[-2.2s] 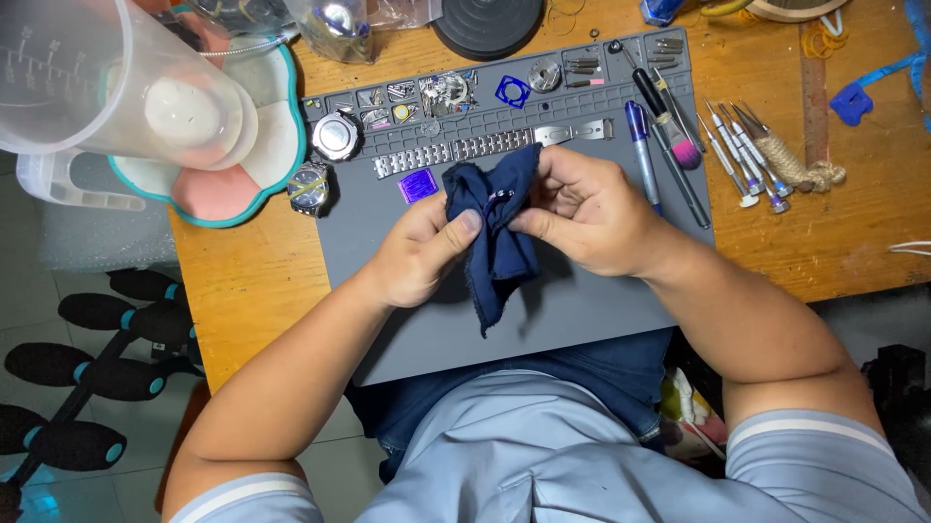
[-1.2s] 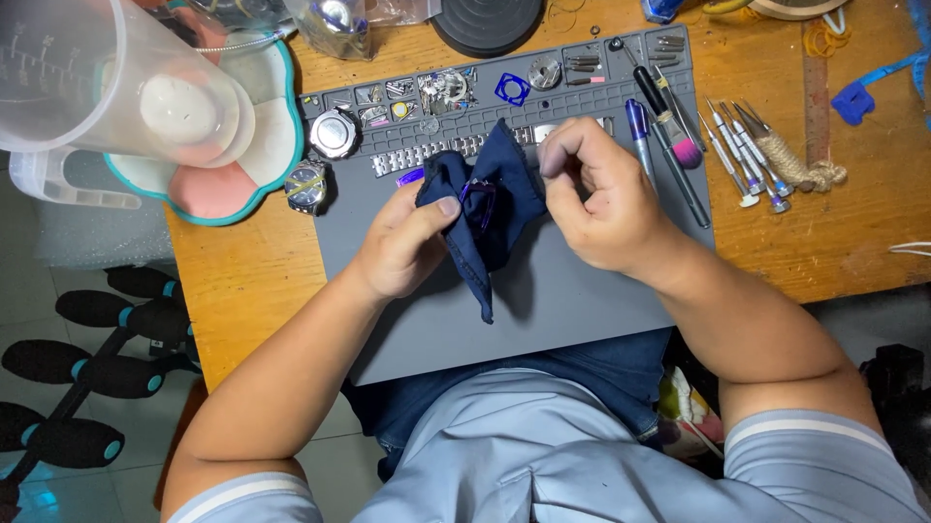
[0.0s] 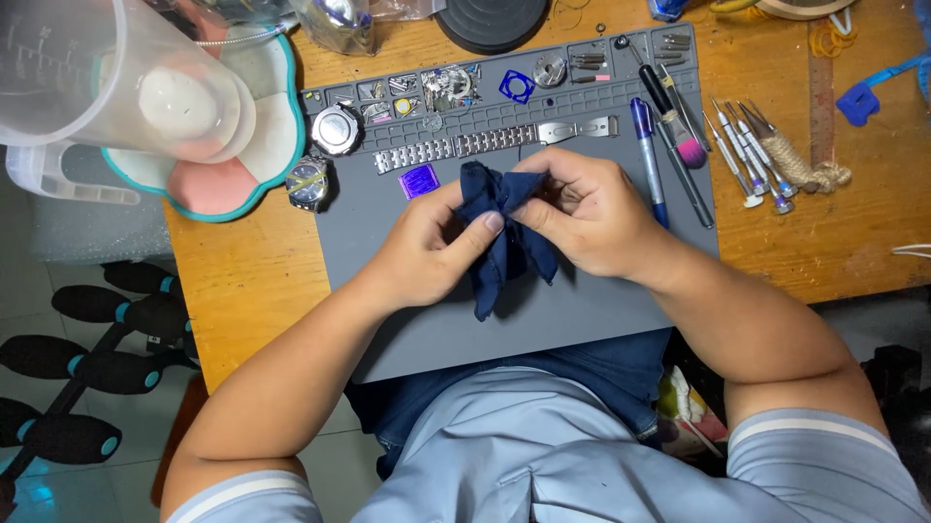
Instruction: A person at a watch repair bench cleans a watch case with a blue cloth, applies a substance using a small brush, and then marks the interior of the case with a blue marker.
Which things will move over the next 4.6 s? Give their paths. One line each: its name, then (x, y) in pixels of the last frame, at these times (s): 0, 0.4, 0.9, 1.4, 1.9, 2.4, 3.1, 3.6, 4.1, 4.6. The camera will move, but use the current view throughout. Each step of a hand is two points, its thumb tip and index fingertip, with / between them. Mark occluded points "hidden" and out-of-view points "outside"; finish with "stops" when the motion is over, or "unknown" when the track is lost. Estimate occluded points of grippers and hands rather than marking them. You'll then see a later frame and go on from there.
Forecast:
left hand: (497, 202)/(501, 211) (501, 208)/(511, 212) (488, 220)/(496, 190) (489, 208)/(484, 229) (497, 215)/(488, 226) (494, 220)/(483, 232) (505, 236)/(504, 228) (497, 214)/(492, 216) (488, 217)/(468, 225) (482, 214)/(475, 234)
right hand: (509, 197)/(505, 185) (521, 183)/(516, 199) (531, 179)/(529, 179) (511, 202)/(510, 199) (514, 197)/(517, 197) (514, 208)/(516, 204) (524, 187)/(530, 204) (523, 183)/(499, 182) (510, 212)/(508, 216) (536, 201)/(516, 196)

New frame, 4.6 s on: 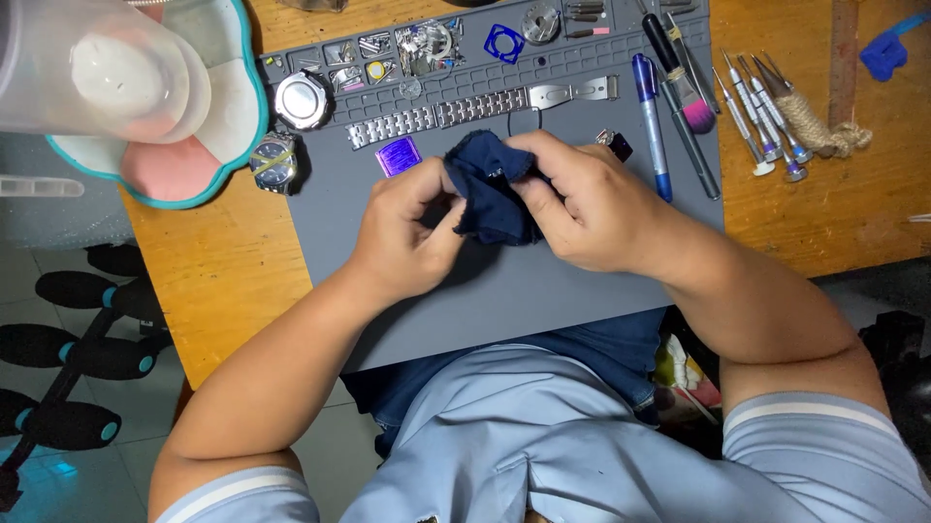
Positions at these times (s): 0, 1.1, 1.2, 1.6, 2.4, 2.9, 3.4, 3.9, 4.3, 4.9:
dark blue cloth: (492, 189) (518, 231) (553, 186) (556, 214) (562, 264) (571, 260) (652, 121) (503, 135) (588, 89) (531, 118)
rectangular metal watch case: hidden (485, 187) (468, 190) (497, 185) (502, 216) (502, 216) (502, 216) (502, 216) (516, 215) (516, 261)
black-rimmed watch glass: (524, 122) (524, 122) (524, 122) (524, 122) (530, 121) (530, 146) (529, 186) hidden hidden hidden
left hand: (466, 191)/(459, 214) (466, 180)/(466, 168) (464, 178)/(464, 167) (488, 189)/(489, 183) (527, 133)/(518, 99) (520, 144)/(515, 129) (517, 197)/(503, 179) (513, 185)/(500, 162) (530, 240)/(511, 200) (510, 190)/(498, 190)
right hand: (526, 175)/(504, 171) (528, 190)/(568, 215) (583, 152)/(554, 175) unknown

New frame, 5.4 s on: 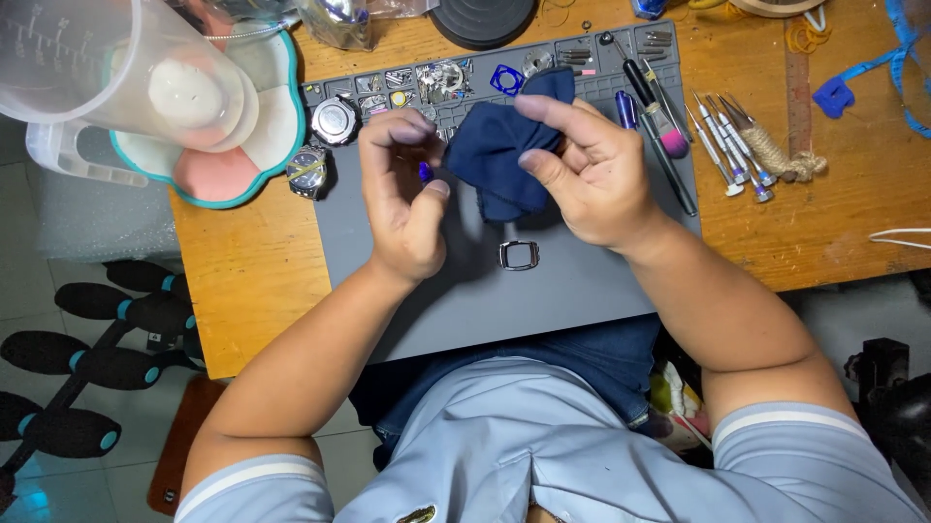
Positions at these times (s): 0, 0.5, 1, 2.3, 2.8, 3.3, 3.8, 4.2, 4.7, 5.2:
dark blue cloth: (505, 150) (515, 149) (514, 147) (506, 159) (497, 163) (504, 169) (504, 171) (502, 176) (499, 181) (511, 170)
left hand: (437, 186)/(421, 144) (490, 180)/(488, 158) (483, 166)/(484, 161) (492, 182)/(488, 196) (486, 182)/(479, 194) (489, 185)/(482, 197) (502, 197)/(495, 208) (508, 201)/(498, 214) (511, 213)/(500, 222) (495, 197)/(487, 206)
right hand: (525, 154)/(525, 99) (524, 161)/(498, 120) (498, 180)/(510, 105) (486, 201)/(511, 177) (499, 191)/(502, 176) (498, 205)/(508, 178) (489, 214)/(500, 176) (480, 220)/(494, 190) (485, 220)/(494, 196) (500, 206)/(506, 174)

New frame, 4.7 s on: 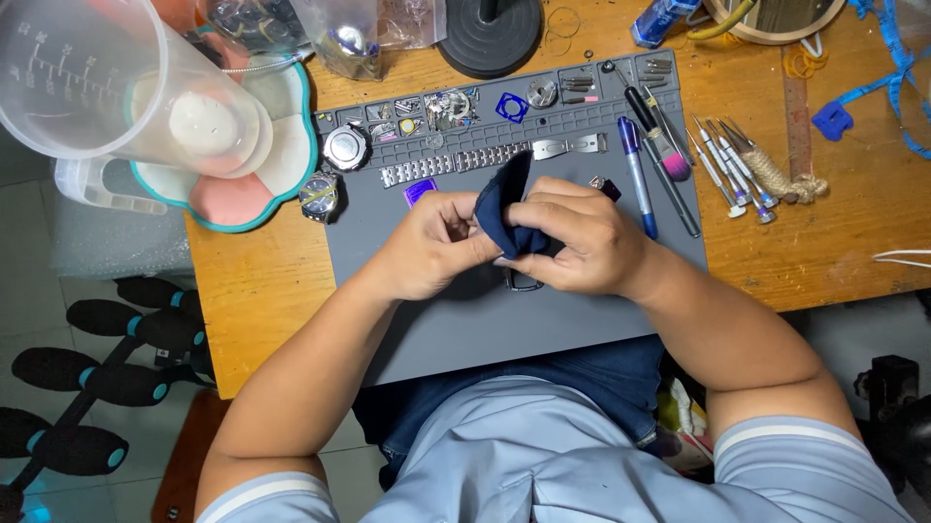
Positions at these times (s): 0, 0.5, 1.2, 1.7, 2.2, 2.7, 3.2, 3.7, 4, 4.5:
dark blue cloth: (506, 211) (518, 199) (507, 205) (516, 204) (507, 212) (514, 194) (502, 195) (494, 190) (495, 189) (499, 198)
left hand: (518, 240)/(507, 249) (503, 224)/(495, 232) (511, 234)/(498, 243) (503, 235)/(495, 243) (516, 240)/(506, 249) (498, 224)/(488, 236) (497, 226)/(488, 237) (503, 221)/(488, 234) (504, 222)/(491, 235) (515, 228)/(499, 242)
right hand: (493, 249)/(502, 226) (507, 235)/(514, 205) (505, 241)/(504, 216) (511, 236)/(516, 209) (500, 247)/(504, 222) (511, 234)/(517, 205) (504, 234)/(505, 200) (503, 234)/(503, 197) (499, 236)/(500, 198) (499, 242)/(496, 205)

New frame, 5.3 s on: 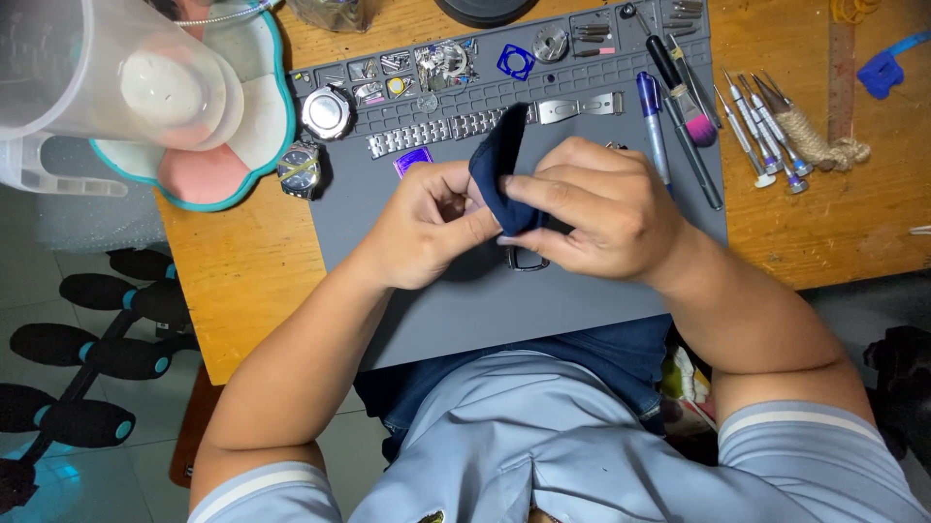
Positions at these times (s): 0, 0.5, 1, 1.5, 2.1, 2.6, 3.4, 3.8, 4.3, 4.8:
dark blue cloth: (502, 174) (504, 177) (514, 168) (518, 161) (521, 161) (511, 164) (508, 175) (515, 181) (512, 187) (508, 191)
left hand: (516, 215)/(501, 226) (514, 216)/(503, 226) (505, 200)/(496, 206) (497, 190)/(489, 203) (498, 188)/(493, 200) (486, 173)/(491, 169) (507, 209)/(503, 207) (498, 199)/(499, 205) (500, 205)/(500, 208) (502, 213)/(496, 221)
right hand: (505, 229)/(503, 190) (497, 227)/(503, 189) (508, 221)/(512, 178) (511, 212)/(517, 173) (504, 215)/(527, 176) (512, 203)/(517, 177) (502, 230)/(498, 170) (511, 213)/(512, 185) (508, 227)/(509, 190) (507, 236)/(508, 198)

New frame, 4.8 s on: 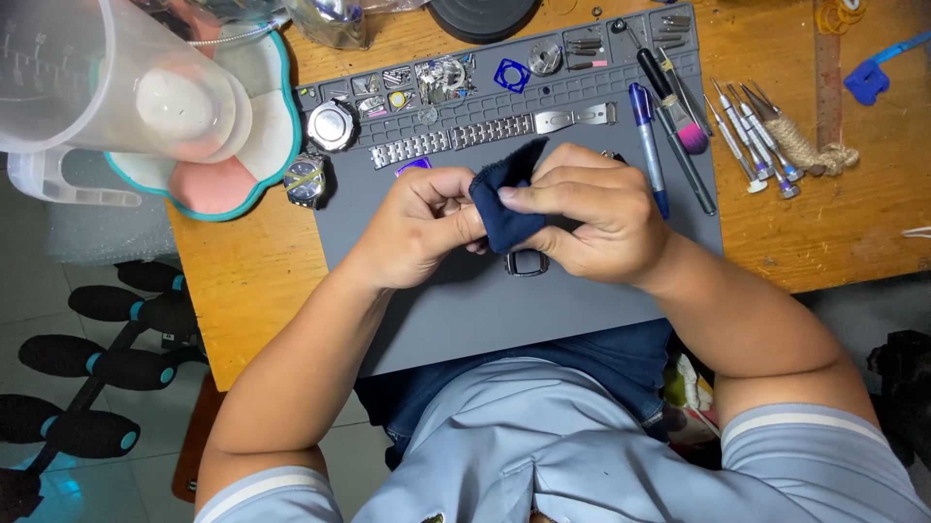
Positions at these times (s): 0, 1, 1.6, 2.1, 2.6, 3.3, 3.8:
dark blue cloth: (505, 198) (502, 189) (495, 175) (494, 173) (493, 178) (494, 189) (492, 191)
left hand: (500, 219)/(494, 226) (508, 216)/(504, 220) (505, 196)/(495, 199) (506, 194)/(499, 196) (511, 202)/(503, 200) (523, 211)/(506, 220) (516, 216)/(505, 222)
right hand: (503, 240)/(504, 204) (540, 215)/(506, 181) (536, 189)/(510, 177) (536, 188)/(509, 175) (537, 189)/(508, 182) (540, 197)/(510, 190) (526, 215)/(513, 190)

